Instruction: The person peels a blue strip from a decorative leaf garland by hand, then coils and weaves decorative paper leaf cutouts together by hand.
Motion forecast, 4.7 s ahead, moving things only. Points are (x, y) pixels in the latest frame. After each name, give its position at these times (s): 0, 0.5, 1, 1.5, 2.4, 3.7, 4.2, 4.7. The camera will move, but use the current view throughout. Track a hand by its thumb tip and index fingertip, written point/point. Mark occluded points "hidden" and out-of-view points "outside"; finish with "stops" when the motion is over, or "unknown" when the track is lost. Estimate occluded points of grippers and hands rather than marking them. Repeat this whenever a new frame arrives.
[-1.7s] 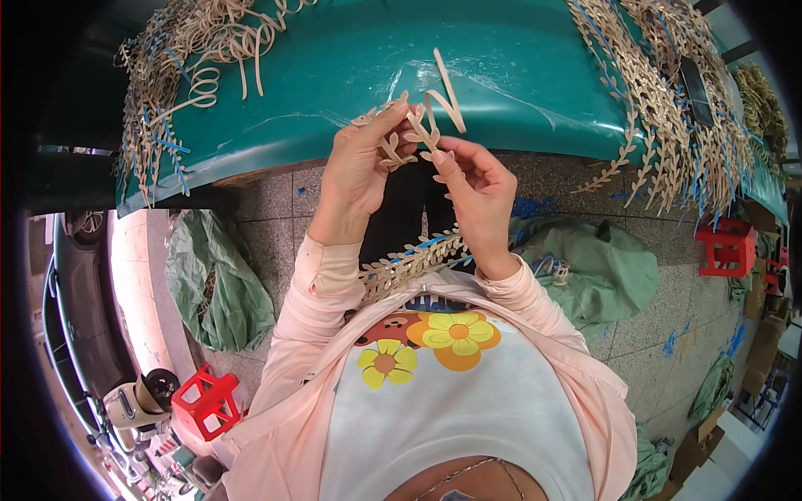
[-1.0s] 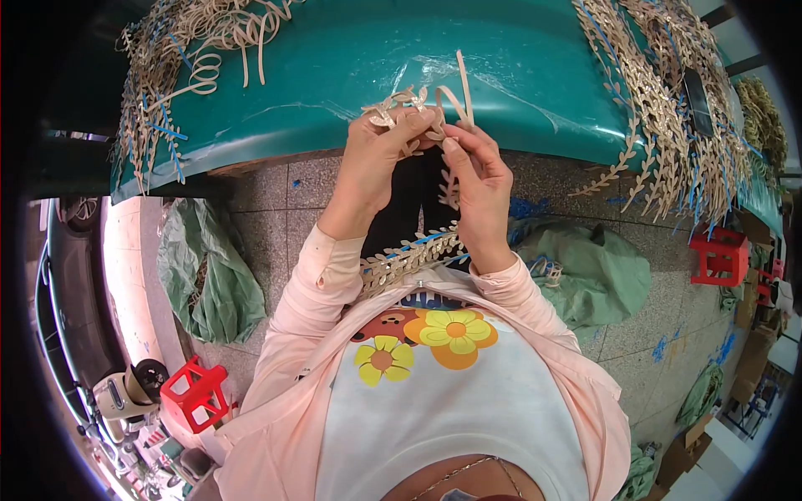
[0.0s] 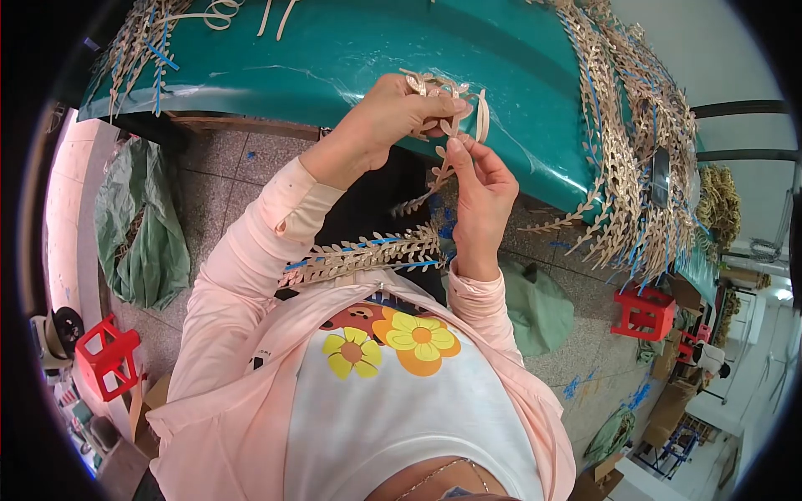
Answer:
coiled beige leaf garland on a spiral strip: (444, 105) (443, 107) (438, 110) (438, 105) (452, 91) (435, 56) (429, 54) (419, 57)
left hand: (466, 102)/(460, 110) (462, 92)/(457, 102) (448, 77)/(454, 86) (454, 70)/(453, 83) (458, 58)/(458, 78) (449, 115)/(449, 94) (445, 108)/(442, 94) (426, 113)/(398, 85)
right hand: (456, 142)/(456, 136) (460, 143)/(464, 138) (454, 136)/(462, 129) (447, 132)/(455, 125) (470, 115)/(471, 106) (485, 83)/(471, 79) (472, 72)/(463, 72) (461, 82)/(452, 84)

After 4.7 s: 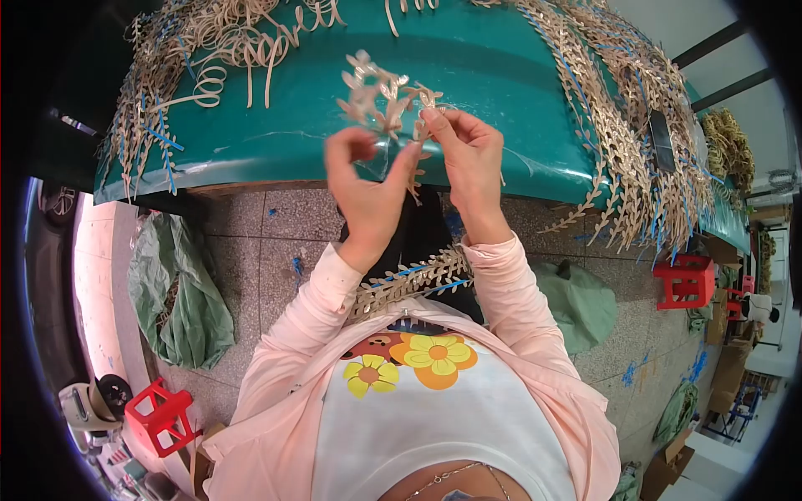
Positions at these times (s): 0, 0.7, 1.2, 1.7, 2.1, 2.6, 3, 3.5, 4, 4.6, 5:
coiled beige leaf garland on a spiral strip: (390, 100) (393, 129) (387, 127) (394, 129) (400, 134) (389, 119) (395, 134) (395, 124) (396, 125) (412, 121) (398, 114)
left hand: (411, 150)/(379, 131) (413, 157)/(414, 145) (413, 149)/(413, 142) (391, 134)/(405, 130) (404, 123)/(420, 122) (408, 120)/(413, 122) (403, 119)/(410, 122) (418, 122)/(417, 123) (413, 105)/(409, 110) (359, 97)/(342, 100) (414, 148)/(418, 140)
right hand: (433, 113)/(427, 116) (425, 116)/(420, 122) (426, 122)/(414, 126) (412, 152)/(414, 124) (417, 161)/(421, 135) (435, 155)/(437, 150) (435, 156)/(435, 147) (434, 151)/(435, 143) (426, 157)/(428, 147) (459, 123)/(450, 124) (444, 123)/(434, 122)

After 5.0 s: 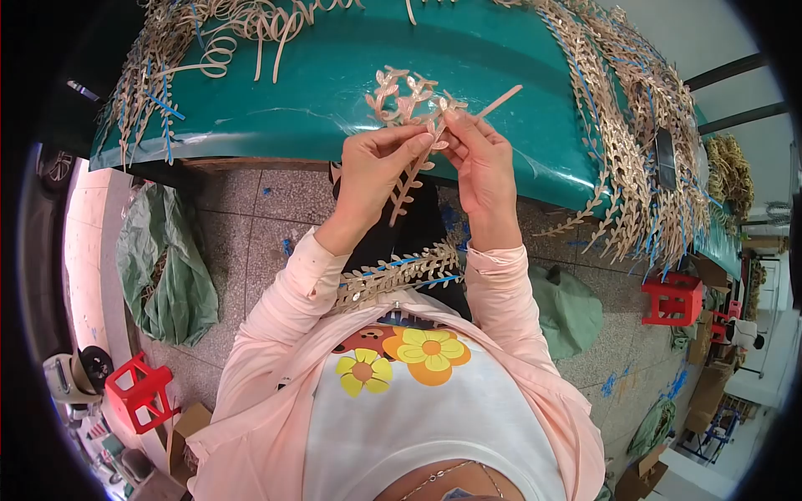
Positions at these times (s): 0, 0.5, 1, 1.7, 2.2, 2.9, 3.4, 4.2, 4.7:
coiled beige leaf garland on a spiral strip: (411, 100) (412, 108) (403, 89) (413, 98) (411, 109) (403, 103) (405, 121) (401, 109) (405, 116)
left hand: (424, 136)/(428, 129) (435, 153)/(438, 143) (420, 112)/(416, 105) (418, 95)/(410, 88) (404, 120)/(412, 135) (425, 102)/(432, 108) (420, 97)/(424, 104) (419, 83)/(414, 88) (419, 84)/(423, 91)
right hand: (457, 115)/(447, 112) (463, 116)/(450, 113) (437, 143)/(441, 134) (441, 135)/(447, 130) (441, 132)/(437, 129) (444, 142)/(453, 124) (444, 142)/(450, 133) (440, 140)/(447, 129) (439, 134)/(441, 135)

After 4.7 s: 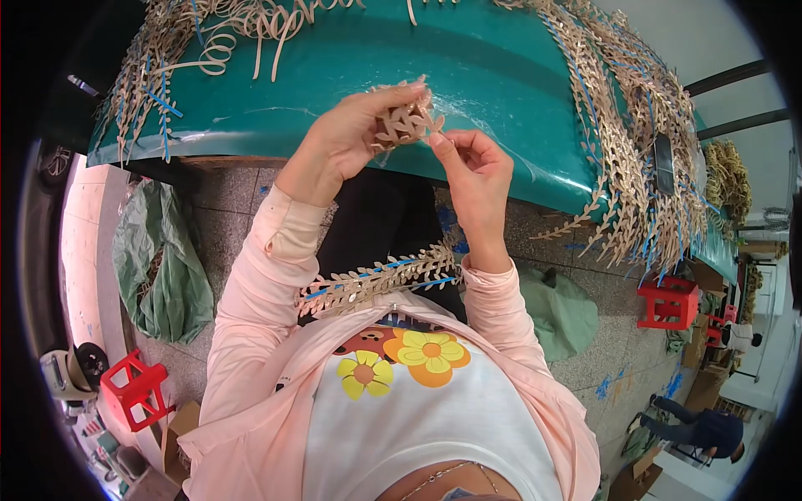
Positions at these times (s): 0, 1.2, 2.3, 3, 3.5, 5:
coiled beige leaf garland on a spiral strip: (403, 118) (408, 110) (392, 96) (384, 91) (361, 79) hidden
beige spiral strip: hidden outside outside outside outside (418, 64)
left hand: (419, 86)/(422, 93) (427, 94)/(428, 100) (402, 74)/(402, 76) (391, 65)/(392, 65) (325, 72)/(343, 95) (374, 85)/(360, 46)
right hand: (437, 136)/(440, 138) (454, 134)/(459, 126) (453, 142)/(458, 145) (461, 121)/(461, 95) (420, 74)/(418, 89) (422, 50)/(397, 44)

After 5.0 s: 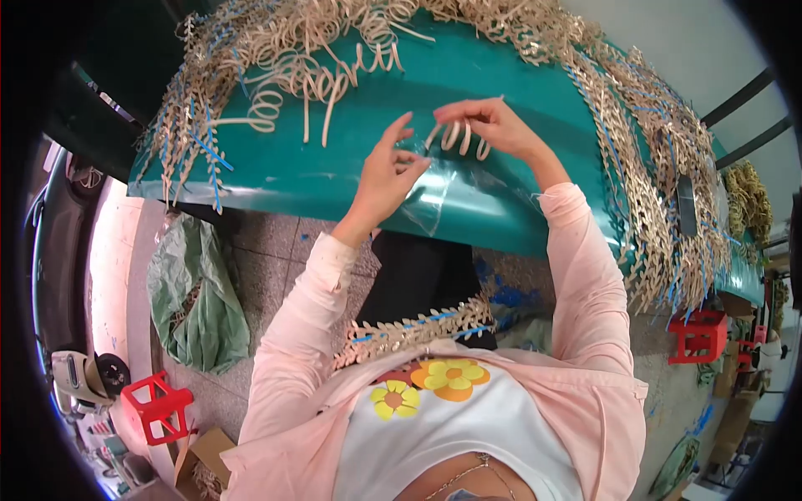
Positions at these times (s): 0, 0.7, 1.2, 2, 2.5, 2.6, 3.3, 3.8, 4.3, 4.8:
beige spiral strip: (461, 137) (478, 157) (475, 173) (467, 205) (464, 137) (466, 137) stops
beige leaf garland with blue strip: hidden hidden hidden hidden hidden hidden (388, 331) (400, 308) (403, 275) (471, 294)
bunch of leaf garlands with blue strips: (414, 332) (414, 332) (414, 332) (414, 332) (414, 332) (414, 332) (414, 332) (400, 347) (393, 348) (445, 340)
left hand: (424, 161)/(408, 121) (452, 165)/(455, 158) (440, 181)/(442, 168) (438, 182)/(436, 173) (445, 153)/(432, 142) (447, 159)/(435, 143) (354, 332)/(358, 318) (364, 349)/(344, 322) (382, 326)/(368, 290) (388, 370)/(397, 350)
right hand: (464, 124)/(442, 118) (483, 200)/(476, 191) (458, 278)/(454, 272) (458, 258)/(467, 247) (490, 140)/(499, 143) (493, 146)/(505, 144) (426, 326)/(427, 319) (453, 303)/(457, 303) (439, 310)/(442, 311) (562, 288)/(561, 288)

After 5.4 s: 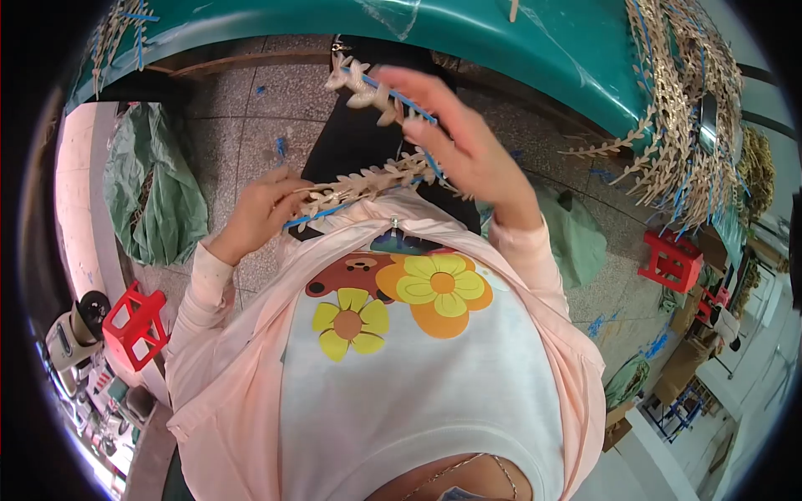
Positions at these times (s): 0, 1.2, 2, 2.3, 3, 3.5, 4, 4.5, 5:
beige leaf garland with blue strip: (395, 106) (426, 106) (582, 94) outside (443, 51) (450, 39) (438, 10) (450, 19) (454, 35)
bunch of leaf garlands with blue strips: (363, 187) (341, 149) stops
left hand: (299, 197)/(310, 187) (375, 190)/(386, 165) (521, 135)/(522, 142) outside outside (443, 22)/(436, 33) outside/(433, 30) (432, 29)/(441, 32) (439, 26)/(434, 39)
right hand: (410, 126)/(392, 82) (429, 190)/(428, 187) (551, 91)/(538, 22) (402, 216)/(379, 168) (603, 120)/(597, 132) (461, 29)/(467, 11) (468, 22)/outside (466, 37)/(471, 22) (465, 25)/(471, 20)

